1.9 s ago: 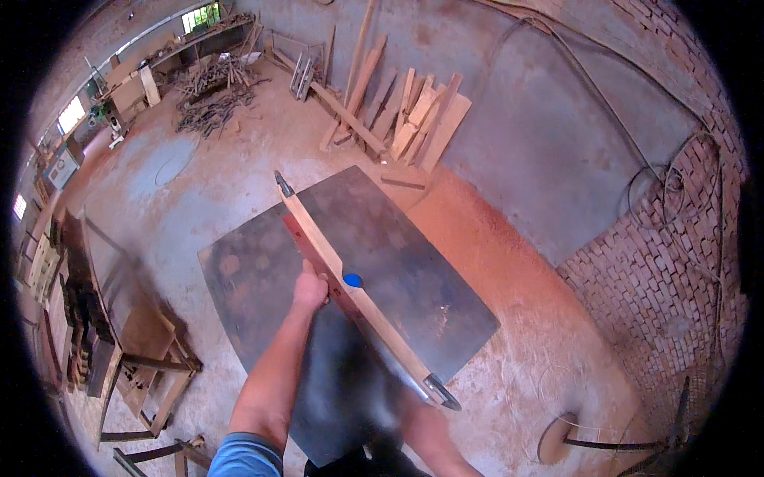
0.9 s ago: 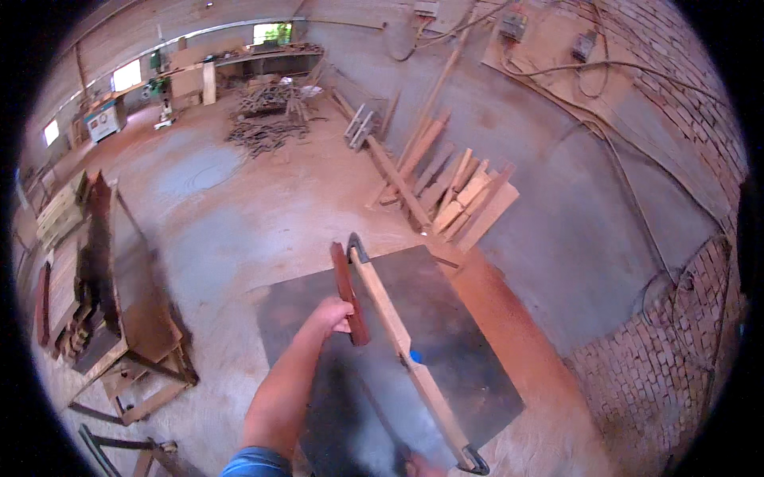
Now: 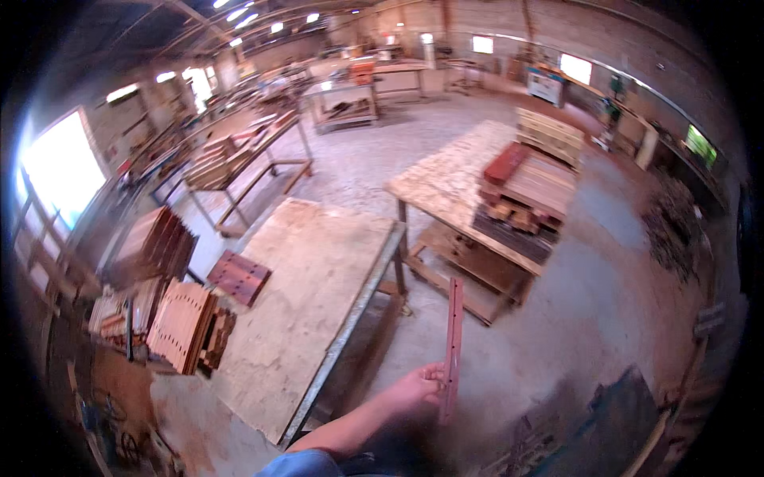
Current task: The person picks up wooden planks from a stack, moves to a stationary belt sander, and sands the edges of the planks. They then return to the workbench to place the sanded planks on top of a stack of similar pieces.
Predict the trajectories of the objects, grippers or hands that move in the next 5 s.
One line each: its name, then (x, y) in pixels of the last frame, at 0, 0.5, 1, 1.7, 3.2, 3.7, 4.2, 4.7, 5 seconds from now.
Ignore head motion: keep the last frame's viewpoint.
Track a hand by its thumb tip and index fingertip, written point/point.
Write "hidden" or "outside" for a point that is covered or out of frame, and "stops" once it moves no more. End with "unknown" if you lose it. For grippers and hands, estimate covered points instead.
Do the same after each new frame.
reddish wooden plank with mortises: (452, 349) (342, 287) (301, 287) (256, 257) hidden hidden hidden hidden hidden
reddish wooden plank with mortises: hidden hidden hidden hidden (512, 167) (512, 167) (516, 165) (524, 200) (525, 256)
thin dark push stick: (521, 447) (473, 360) (456, 311) hidden hidden hidden (512, 315) (512, 333) (495, 381)
left hand: (441, 389)/(452, 369) (350, 315)/(353, 305) (315, 302)/(313, 295) (273, 268)/(262, 270) (448, 194)/(450, 178) (496, 191)/(502, 180) (517, 188)/(506, 179) (502, 215)/(508, 224) (499, 261)/(507, 276)
right hand: outside (485, 403)/(491, 401) (481, 338)/(487, 343) (461, 298)/(465, 300) (477, 304)/(478, 307) (508, 325)/(505, 330) (518, 328)/(517, 332) (512, 363)/(512, 364) (487, 410)/(488, 410)

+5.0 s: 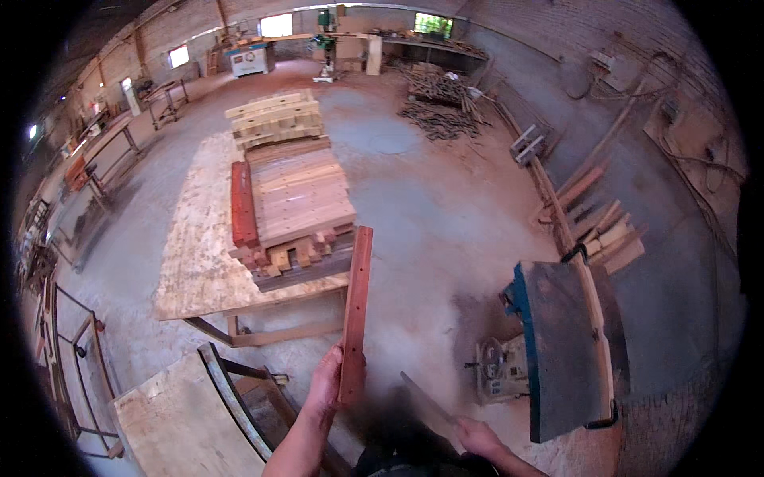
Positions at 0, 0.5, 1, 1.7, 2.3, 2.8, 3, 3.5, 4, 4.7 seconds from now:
reddish wooden plank with mortises: (356, 314) (468, 371) (578, 392) (592, 388) (586, 382) (583, 365) (581, 358) (581, 330) (572, 301) (560, 296)
thin dark push stick: (431, 401) (492, 427) (585, 449) (589, 459) (588, 449) (593, 435) (591, 428) (593, 395) (593, 363) (568, 376)
left hand: (336, 345)/(355, 343) (461, 409)/(461, 390) (565, 426)/(565, 415) (587, 404)/(581, 394) (583, 396)/(574, 378) (580, 378)/(573, 366) (578, 367)/(572, 359) (579, 341)/(573, 335) (571, 312)/(564, 307) (557, 315)/(556, 318)
right hand: (456, 426)/(453, 420) (509, 458)/(506, 449) outside/(580, 472) outside outside/(589, 471) (597, 461)/(594, 455) (593, 455)/(593, 448) (595, 430)/(593, 423) (595, 395)/(593, 391) (580, 414)/(576, 413)

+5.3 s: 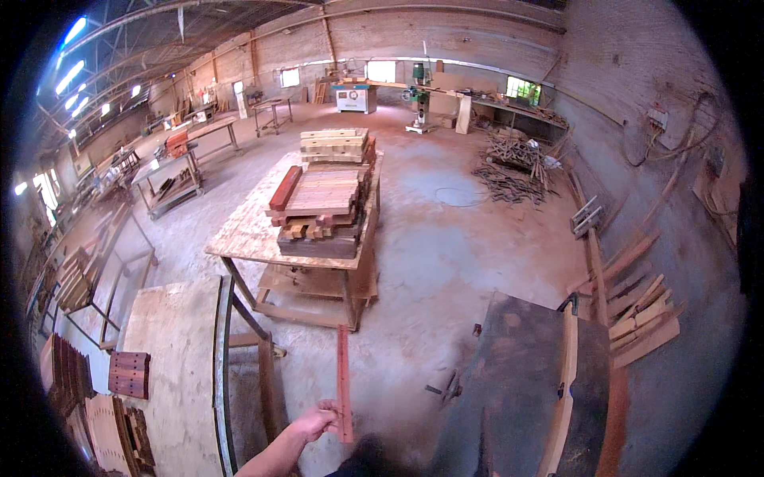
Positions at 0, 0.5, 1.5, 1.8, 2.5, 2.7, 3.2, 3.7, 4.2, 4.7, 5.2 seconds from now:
reddish wooden plank with mortises: (344, 384) (275, 355) (175, 307) (186, 324) (171, 334) (165, 345) (147, 346) (142, 348) (134, 354) stops
thin dark push stick: (485, 441) (424, 406) (317, 328) (309, 318) hidden hidden hidden hidden hidden hidden hidden
left hand: (338, 419)/(347, 410) (279, 390)/(284, 378) (184, 321)/(191, 322) (190, 333)/(199, 337) (181, 335)/(185, 337) (176, 344)/(179, 347) (159, 345)/(156, 347) (158, 349)/(153, 353) (147, 356)/(141, 361) (146, 357)/(139, 362) (148, 348)/(139, 355)
right hand: outside/(492, 475) (414, 450)/(419, 442) (333, 345)/(340, 348) (325, 333)/(331, 337) (282, 302)/(290, 306) (261, 297)/(268, 300) (254, 300)/(260, 304) (244, 303)/(252, 308) (263, 310)/(271, 310) (242, 304)/(251, 306) (242, 304)/(252, 307)

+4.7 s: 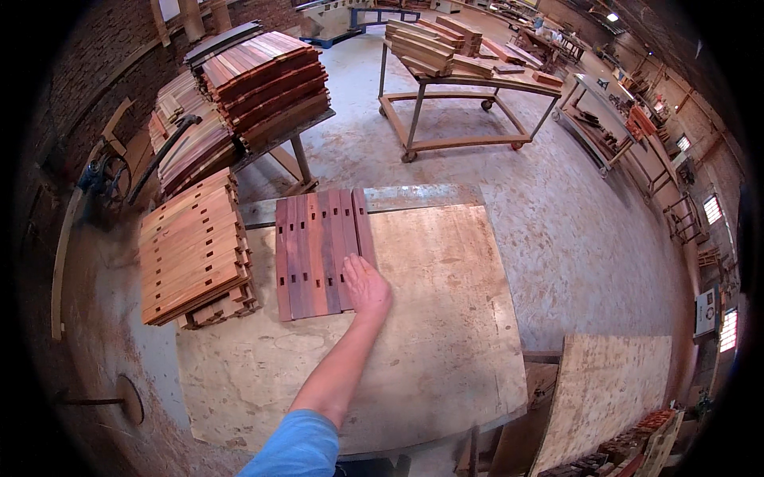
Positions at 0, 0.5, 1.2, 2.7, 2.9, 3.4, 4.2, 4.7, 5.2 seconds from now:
thin dark push stick: hidden hidden hidden (454, 472) outside outside outside outside outside
left hand: (371, 271)/(357, 255) (385, 284)/(366, 263) (379, 325)/(370, 300) (346, 309)/(332, 287) (419, 325)/(419, 303) outside outside outside outside

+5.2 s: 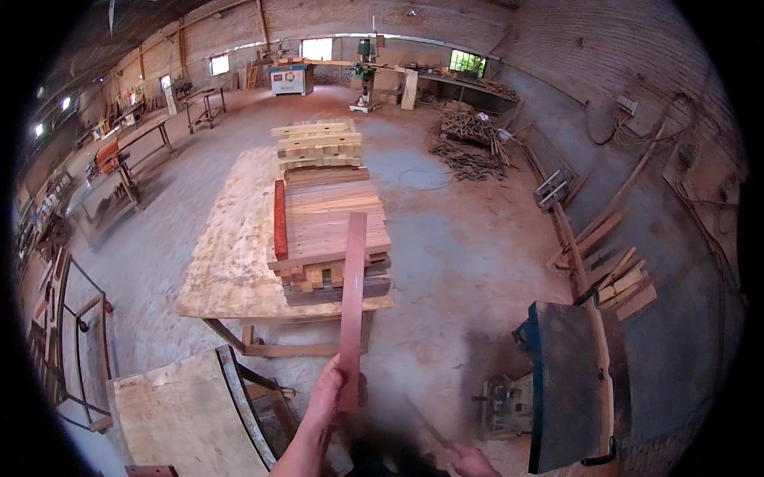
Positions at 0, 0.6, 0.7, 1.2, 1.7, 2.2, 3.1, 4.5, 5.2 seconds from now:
reddish wooden plank with mortises: (353, 310) (515, 371) (534, 376) (571, 397) (591, 422) (581, 437) (586, 430) (584, 398) (580, 368)
thin dark push stick: (430, 423) (521, 452) (534, 461) outside outside outside outside (590, 465) (594, 432)
left hand: (341, 369)/(356, 355) (483, 432)/(479, 415) (500, 434)/(498, 418) (540, 444)/(539, 437) (573, 462)/(571, 449) (567, 464)/(567, 456) (583, 437)/(578, 430) (583, 405)/(577, 398) (580, 375)/(575, 371)
right hand: (445, 451)/(446, 443) outside/(530, 474) outside outside outside outside outside outside (594, 463)/(593, 456)

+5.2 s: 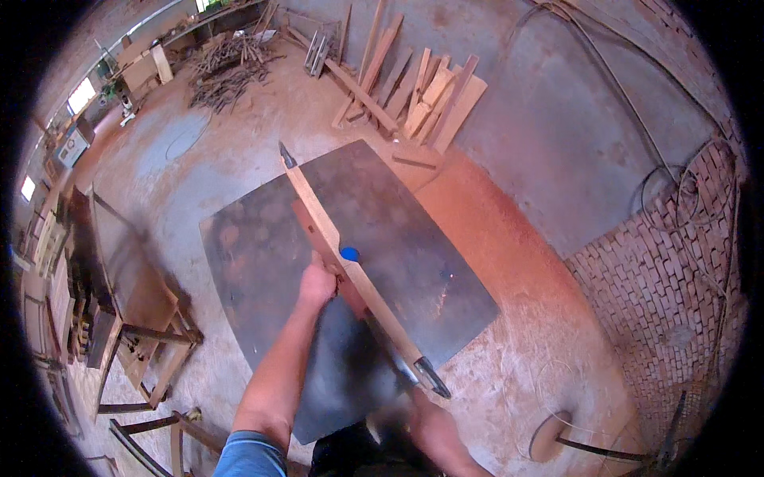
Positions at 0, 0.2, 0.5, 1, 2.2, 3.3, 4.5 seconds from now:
reddish wooden plank with mortises: (326, 256) (318, 242) (310, 226) (290, 194) outside hidden outside
thin dark push stick: (389, 354) (377, 334) (360, 313) (329, 288) (235, 411) (129, 456) hidden
left hand: (331, 266)/(323, 263) (322, 251)/(314, 250) (313, 232)/(306, 229) (303, 204)/(298, 211) outside outside outside
right hand: (414, 409)/(414, 393) (399, 394)/(402, 378) (384, 369)/(388, 356) (349, 331)/(355, 322) (272, 435)/(275, 415) (126, 448)/(130, 443) outside

